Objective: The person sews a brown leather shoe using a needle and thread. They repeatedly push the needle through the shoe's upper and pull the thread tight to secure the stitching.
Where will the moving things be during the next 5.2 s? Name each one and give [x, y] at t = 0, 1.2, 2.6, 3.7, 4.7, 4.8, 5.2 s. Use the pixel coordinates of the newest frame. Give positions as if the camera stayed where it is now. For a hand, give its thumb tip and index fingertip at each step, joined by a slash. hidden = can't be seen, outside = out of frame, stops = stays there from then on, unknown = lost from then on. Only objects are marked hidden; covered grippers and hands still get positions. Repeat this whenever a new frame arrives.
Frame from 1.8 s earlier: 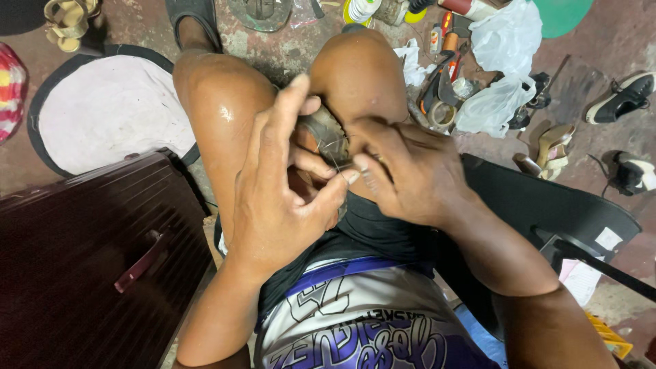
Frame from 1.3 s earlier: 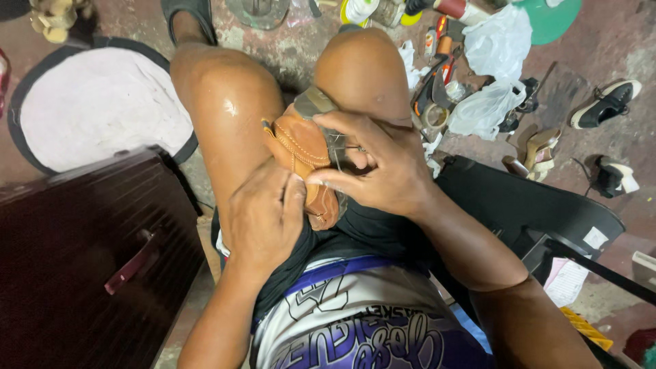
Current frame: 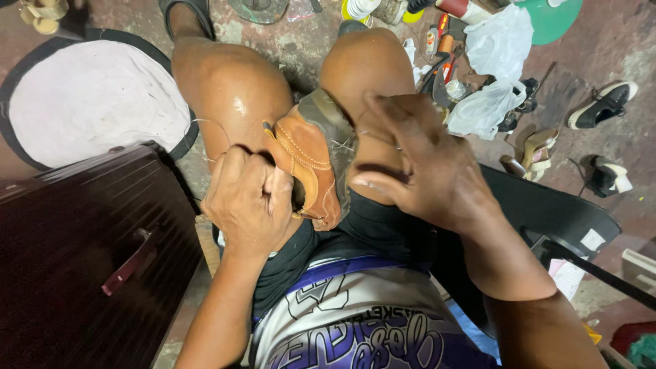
brown leather shoe: [315, 159] [303, 163] [316, 146] [302, 154] [347, 159] [347, 159] [341, 145]
brass-handled sewing awl: [387, 144] [347, 141] [377, 160] hidden [434, 140] [436, 138] [409, 151]
thin sewing thread: [343, 147] [287, 172] [352, 115] hidden [319, 166] [297, 176] [380, 100]
left hand: [286, 164]/[270, 184] [281, 175]/[270, 190] [314, 154]/[319, 154] [317, 162]/[309, 166] [303, 177]/[301, 168] [257, 195]/[270, 187] [313, 162]/[323, 169]
right hand: [367, 179]/[377, 108] [309, 125]/[328, 134] [379, 162]/[365, 142] [330, 149]/[342, 138] [413, 140]/[426, 134] [414, 140]/[427, 132] [389, 152]/[395, 143]

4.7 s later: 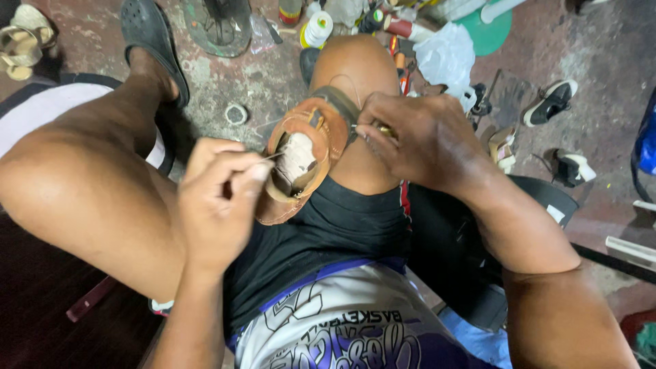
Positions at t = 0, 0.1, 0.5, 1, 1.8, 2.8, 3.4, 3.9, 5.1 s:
brown leather shoe: [305, 154] [305, 154] [297, 142] [288, 145] [288, 145] [268, 146] [356, 140] [279, 122] [301, 148]
brass-handled sewing awl: [377, 129] [380, 127] [357, 140] [318, 145] hidden [371, 135] hidden hidden hidden
thin sewing thread: [275, 157] [251, 161] [326, 98] [311, 100] hidden [306, 139] hidden hidden [312, 161]
left hand: [263, 172]/[263, 166] [218, 186]/[233, 181] [275, 160]/[287, 169] [277, 152]/[286, 163] [280, 165]/[284, 181] [262, 179]/[238, 162] [324, 168]/[321, 120] [350, 148]/[321, 91] [323, 179]/[287, 105]
right hand: [360, 131]/[370, 124] [361, 131]/[370, 122] [339, 142]/[343, 134] [327, 146]/[337, 136] [343, 156]/[335, 141] [346, 147]/[380, 130] [363, 164]/[357, 109] [354, 132]/[355, 109] [341, 169]/[333, 139]

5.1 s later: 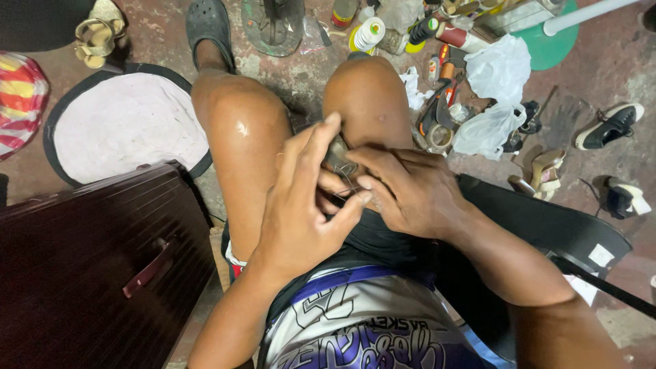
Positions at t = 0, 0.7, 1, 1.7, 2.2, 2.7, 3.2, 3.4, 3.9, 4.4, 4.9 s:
brown leather shoe: [336, 164] [320, 162] [331, 162] [320, 163] [320, 163] [320, 163] [304, 165] [310, 163] [302, 162] [315, 163] [307, 161]
brass-handled sewing awl: hidden [371, 163] [382, 164] [382, 170] [373, 169] [404, 164] [332, 182] [342, 183] [403, 114] [397, 174] [371, 170]
thin sewing thread: [346, 179] [355, 160] [247, 190] [353, 168] [347, 171] [358, 171] [275, 188] [280, 189] [253, 188] [227, 187] [227, 187]
left hand: [355, 197]/[327, 126] [296, 190]/[268, 216] [173, 196]/[163, 221] [300, 179]/[282, 192] [261, 169]/[255, 200] [282, 186]/[276, 181] [270, 191]/[243, 212] [267, 196]/[241, 219] [154, 192]/[152, 187] [306, 169]/[313, 168] [301, 168]/[307, 162]
right hand: [372, 184]/[367, 154] [336, 183]/[340, 135] [344, 183]/[354, 133] [362, 202]/[375, 114] [361, 178]/[374, 160] [379, 181]/[391, 183] [301, 176]/[319, 175] [306, 168]/[325, 166] [403, 107]/[383, 123] [373, 171]/[363, 153] [359, 167]/[344, 151]

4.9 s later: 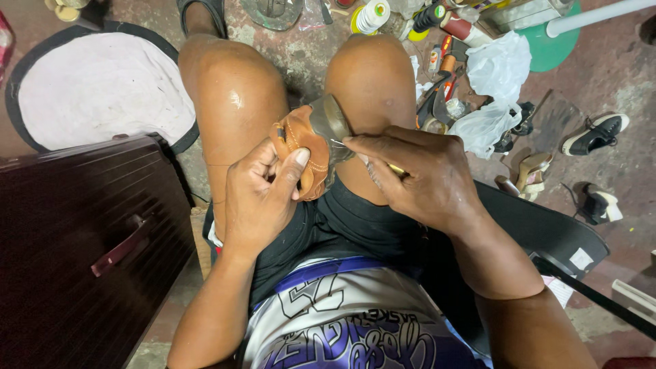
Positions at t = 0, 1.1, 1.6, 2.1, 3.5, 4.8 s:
brown leather shoe: [312, 146] [315, 150] [326, 155] [337, 153] [327, 149] [328, 134]
brass-handled sewing awl: [379, 161] [369, 144] [412, 141] [419, 143] hidden [428, 158]
thin sewing thread: [217, 167] [271, 138] [287, 193] [288, 194] hidden [393, 142]
left hand: [304, 153]/[310, 148] [300, 175]/[289, 166] [296, 207]/[270, 164] [245, 174]/[260, 188] [317, 162]/[317, 179] [369, 175]/[360, 153]
right hand: [366, 157]/[352, 138] [363, 147]/[371, 139] [396, 150]/[403, 139] [396, 148]/[404, 136] [385, 165]/[375, 148] [397, 169]/[439, 147]

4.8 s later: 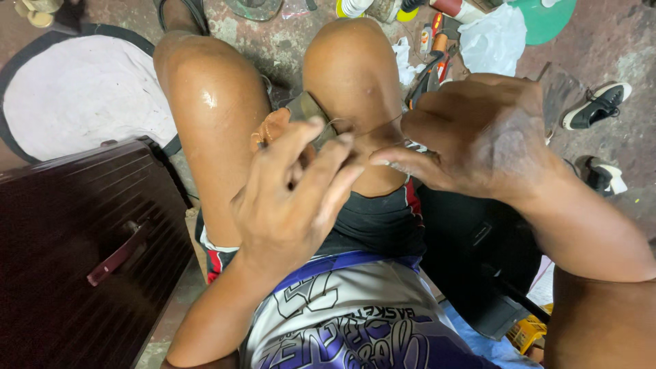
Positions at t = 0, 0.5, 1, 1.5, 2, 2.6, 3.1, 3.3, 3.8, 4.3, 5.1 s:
brown leather shoe: [292, 128] [292, 128] [299, 131] [300, 143] [315, 142] [295, 148] [301, 147] [330, 137] [349, 139] [319, 149] [316, 147]
brass-handled sewing awl: [408, 145] [377, 137] [441, 167] hidden hidden [392, 151] [362, 137] [396, 136] [417, 140] [369, 141] [372, 147]
thin sewing thread: [369, 130] [320, 143] [370, 174] [335, 168] [353, 153] [341, 141] [327, 136] [362, 131] [381, 136] [246, 178] [350, 145]
left hand: [349, 167]/[335, 144] [307, 141]/[300, 131] [351, 184]/[338, 111] [363, 189]/[315, 97] [365, 186]/[301, 81] [266, 185]/[268, 169] [221, 184]/[226, 177] [285, 184]/[276, 152] [310, 159]/[299, 154] [182, 194]/[167, 230] [292, 171]/[276, 191]
right hand: [377, 158]/[418, 133] [340, 172]/[356, 123] [391, 188]/[397, 175] [540, 33]/[543, 27] [546, 66]/[546, 45] [356, 175]/[358, 119] [328, 159]/[333, 108] [351, 154]/[360, 105] [368, 155]/[385, 108] [339, 155]/[347, 110] [333, 160]/[339, 111]

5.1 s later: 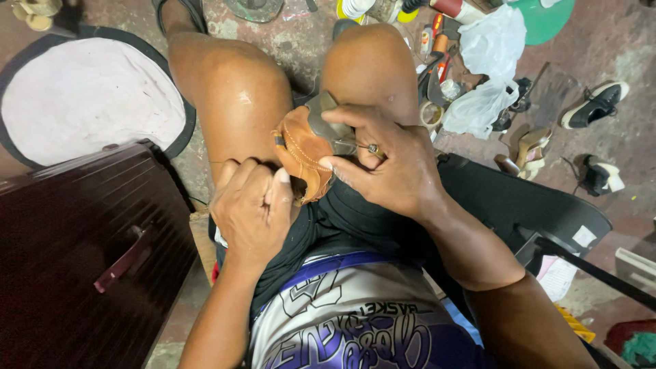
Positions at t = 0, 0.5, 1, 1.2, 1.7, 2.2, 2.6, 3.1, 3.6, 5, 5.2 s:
brown leather shoe: [312, 149] [307, 148] [307, 148] [307, 148] [297, 157] [304, 142] [311, 142] [313, 133] [313, 130] [307, 144] [307, 144]
brass-handled sewing awl: [367, 149] [395, 160] [406, 149] [381, 154] [324, 166] [379, 113] [443, 154] [375, 161] [359, 151] [378, 158] [379, 149]
thin sewing thread: [344, 147] [361, 138] [354, 149] [263, 175] [312, 178] [200, 171] [200, 171] [200, 171] [200, 171] [218, 177] [251, 168]
left hand: [287, 174]/[272, 194] [273, 167]/[254, 196] [246, 176]/[231, 192] [269, 177]/[262, 166] [281, 180]/[262, 193] [289, 170]/[285, 164] [293, 142]/[296, 146] [302, 148]/[294, 158] [302, 150]/[296, 150] [105, 192]/[113, 199] [241, 199]/[217, 172]
right hand: [328, 162]/[333, 113] [374, 185]/[391, 109] [366, 156]/[380, 154] [360, 150]/[362, 156] [281, 143]/[299, 150] [382, 88]/[359, 97] [415, 144]/[401, 130] [372, 160]/[361, 143] [368, 158]/[354, 140] [365, 150]/[372, 145] [368, 147]/[374, 142]

